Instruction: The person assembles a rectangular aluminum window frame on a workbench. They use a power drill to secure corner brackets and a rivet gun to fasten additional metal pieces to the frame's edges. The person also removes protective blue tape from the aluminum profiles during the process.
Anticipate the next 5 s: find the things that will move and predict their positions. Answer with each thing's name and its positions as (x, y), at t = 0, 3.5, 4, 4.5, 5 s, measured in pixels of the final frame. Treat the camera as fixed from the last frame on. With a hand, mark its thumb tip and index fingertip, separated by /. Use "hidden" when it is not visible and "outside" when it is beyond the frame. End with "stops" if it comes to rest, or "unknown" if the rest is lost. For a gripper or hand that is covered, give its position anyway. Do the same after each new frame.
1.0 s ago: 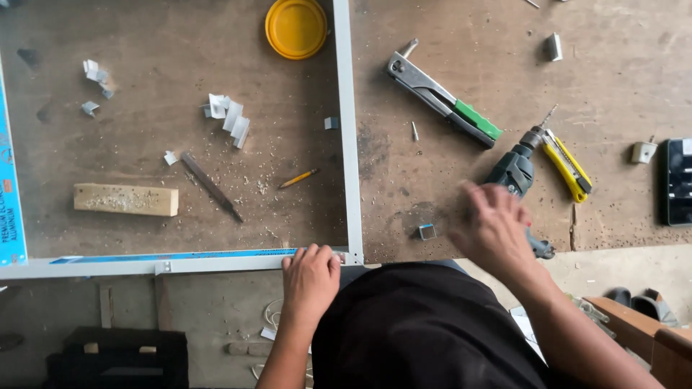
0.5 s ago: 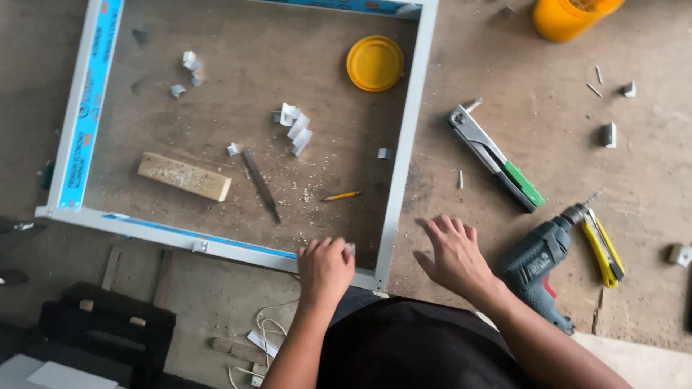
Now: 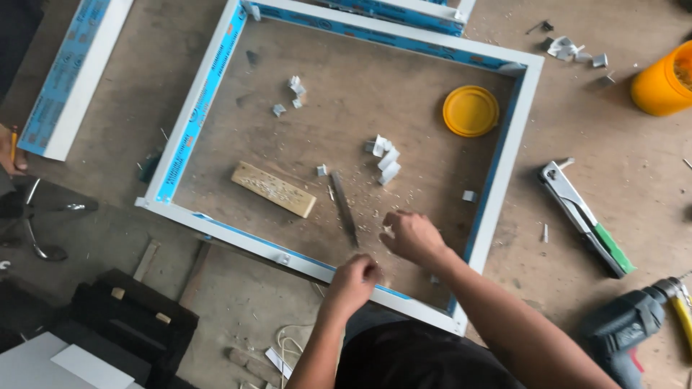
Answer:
hand rivet gun with green and black handles: (582, 218) hidden (391, 371) (395, 375) (395, 365)
silver pop rivet: (545, 232) hidden (518, 344) (523, 366) (517, 367)
right hand: (386, 235)/(387, 223) (554, 217)/(556, 212) (505, 347)/(506, 331) (500, 366)/(507, 351) (483, 366)/(487, 346)

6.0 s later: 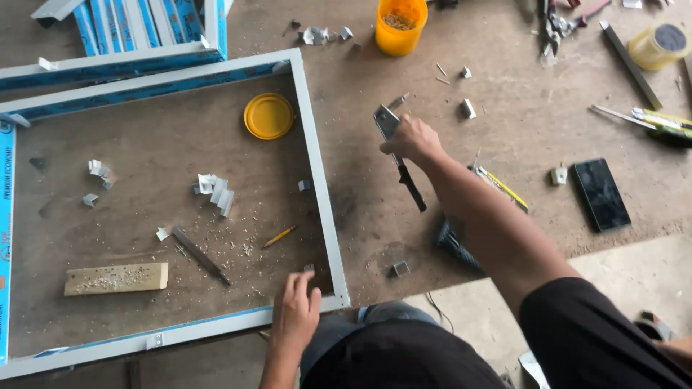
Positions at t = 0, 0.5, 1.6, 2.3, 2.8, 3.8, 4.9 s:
dark teal power drill: (452, 238) (447, 221) (355, 349) (343, 339) (349, 339) (379, 312) (387, 296)
left hand: (316, 288)/(313, 274) (339, 301)/(320, 278) (347, 300)/(329, 299) (346, 304)/(328, 301) (344, 309)/(329, 299) (328, 302)/(326, 302) (345, 313)/(329, 299)
right hand: (385, 148)/(401, 130) (438, 272)/(470, 207) outside/(389, 343) outside/(376, 333) outside/(381, 332) (418, 376)/(389, 303) (453, 348)/(404, 293)

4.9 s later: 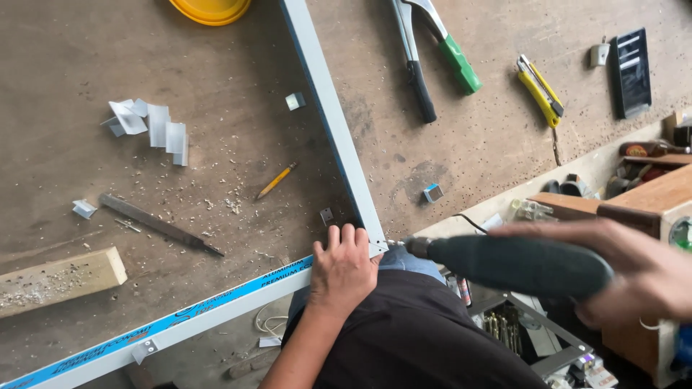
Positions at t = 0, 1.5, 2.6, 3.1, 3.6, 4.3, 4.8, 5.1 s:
dark teal power drill: (514, 265) (436, 363) (470, 339) (480, 327) (483, 330) (495, 285) (496, 242) (478, 280)
left hand: (377, 257)/(359, 247) (403, 297)/(422, 319) (387, 253)/(357, 251) (382, 253)/(353, 250) stops
right hand: (600, 310)/(483, 237) outside/(445, 334) outside/(464, 300) (509, 373)/(457, 290) (489, 383)/(459, 287) (541, 335)/(461, 255) (531, 270)/(464, 232) (523, 333)/(446, 264)

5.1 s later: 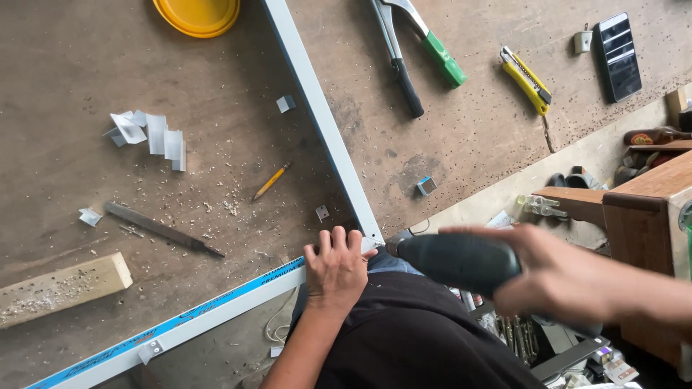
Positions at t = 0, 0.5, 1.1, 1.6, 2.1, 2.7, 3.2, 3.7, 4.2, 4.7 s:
hand rivet gun with green and black handles: (411, 41) (411, 41) (411, 41) (411, 41) (411, 41) (411, 41) (405, 29) (448, 56) (501, 269) (472, 296)
dark teal power drill: (463, 263) (581, 280) (504, 144) (488, 119) (495, 117) stops
small aluminum bracket with holes: (322, 213) (322, 213) (322, 213) (322, 213) (321, 208) hidden hidden (373, 238) stops
silver pop rivet: hidden outside outside outside outside outside outside (414, 54) (425, 155) (435, 245)
left hand: (376, 244)/(349, 246) (373, 253)/(358, 234) (443, 200)/(429, 176) (445, 202)/(434, 176) (324, 218)/(318, 217) (400, 202)/(391, 197) (387, 228)/(385, 240) (381, 248)/(359, 260) (372, 247)/(382, 219) (373, 250)/(373, 222)
right hand: (506, 309)/(432, 249) (596, 344)/(590, 242) (505, 178)/(523, 129) (496, 163)/(497, 113) (501, 174)/(502, 109) (473, 133)/(481, 59) (384, 63)/outside (438, 71)/(441, 42) (490, 294)/(479, 289) (456, 298)/(453, 311)

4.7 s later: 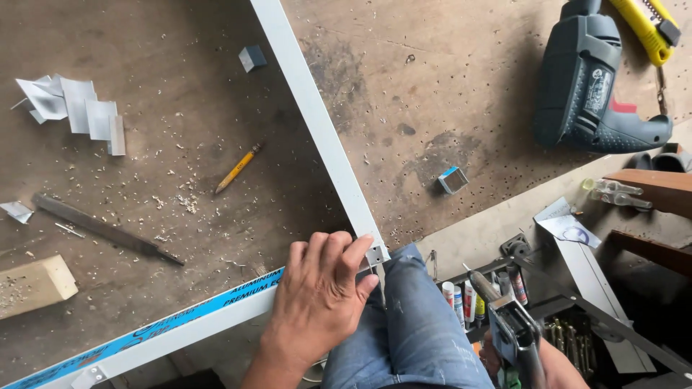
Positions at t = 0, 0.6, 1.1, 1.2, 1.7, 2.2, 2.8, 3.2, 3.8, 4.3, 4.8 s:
hand rivet gun with green and black handles: (517, 340) (510, 333) (497, 329) (502, 326) (472, 318) (476, 320) (477, 309) (471, 303) (459, 292) (457, 283) (469, 293)
silver pop rivet: (467, 267) (426, 262) (413, 265) (416, 264) (388, 263) hidden hidden hidden hidden hidden hidden
left hand: (372, 276)/(369, 242) (378, 265)/(367, 253) (375, 268)/(360, 252) (369, 264)/(359, 257) (361, 259)/(352, 259) (349, 262)/(352, 258) (340, 268)/(354, 261) (345, 263)/(350, 262) (341, 265)/(351, 258) (352, 263)/(349, 260) (356, 263)/(352, 256)
right hand: (493, 341)/(488, 359) (490, 381)/(484, 361) (483, 383)/(471, 361) (482, 374)/(473, 365) (466, 372)/(464, 349) (467, 372)/(458, 333) (513, 353)/(464, 321) (473, 336)/(496, 330) (457, 316)/(474, 309) (440, 307)/(469, 300) (532, 324)/(473, 268)

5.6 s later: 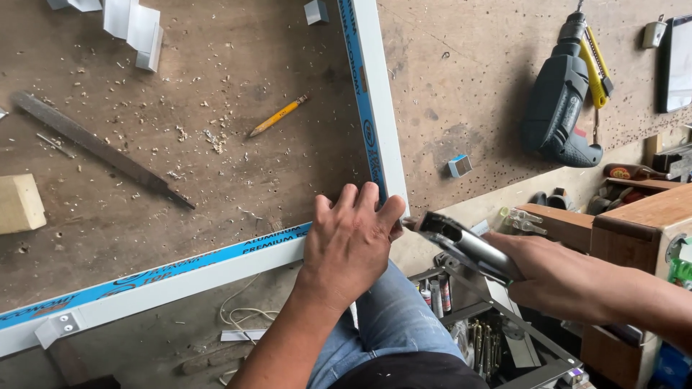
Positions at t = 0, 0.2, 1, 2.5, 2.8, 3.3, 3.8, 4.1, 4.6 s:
hand rivet gun with green and black handles: (474, 251) (474, 247) (457, 248) (470, 242) stops
left hand: (397, 221)/(388, 209) (394, 220)/(390, 209) (403, 220)/(388, 222) (388, 215)/(387, 210) (382, 210)/(390, 205) (394, 223)/(393, 209) (389, 217)/(392, 212) stops
right hand: (523, 289)/(493, 277) (522, 278)/(488, 267) (470, 274)/(471, 257) (520, 272)/(499, 263) (478, 262)/(482, 255) (478, 254)/(491, 251) (472, 255)/(496, 252) (475, 259)/(493, 255) (463, 267)/(497, 259)

